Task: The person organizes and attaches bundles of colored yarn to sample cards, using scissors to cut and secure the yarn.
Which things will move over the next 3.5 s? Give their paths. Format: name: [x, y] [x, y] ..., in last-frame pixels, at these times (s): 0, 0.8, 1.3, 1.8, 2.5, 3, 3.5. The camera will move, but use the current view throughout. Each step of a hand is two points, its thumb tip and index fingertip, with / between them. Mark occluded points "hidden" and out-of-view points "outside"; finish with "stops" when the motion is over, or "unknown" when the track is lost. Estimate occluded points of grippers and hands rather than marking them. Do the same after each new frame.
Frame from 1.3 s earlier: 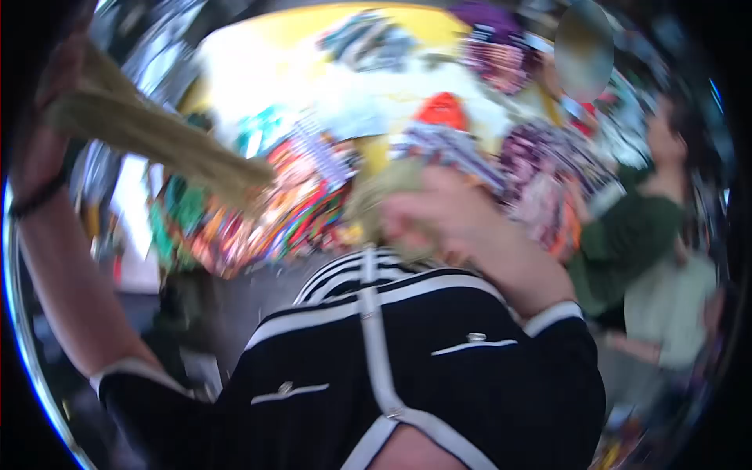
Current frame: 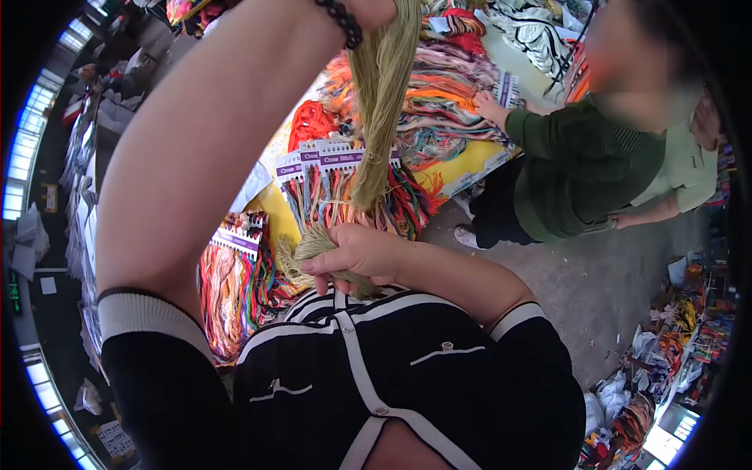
long olive green yarn bundle: [382, 82] [380, 141] [179, 268] stops
folded olive green yarn bundle: [323, 256] [317, 248] [273, 244] [153, 311] [129, 337] stops
left hand: outside outside/[451, 20] [241, 94]/[273, 108] [126, 298]/[149, 269] [131, 335]/[122, 306] [135, 326]/[128, 304] [128, 329]/[127, 314]
right hand: [305, 268]/[314, 273] [303, 255]/[311, 260] [266, 255]/[261, 250] [156, 331]/[162, 324] [124, 320]/[129, 323] [124, 325]/[127, 325] [122, 328]/[124, 328]

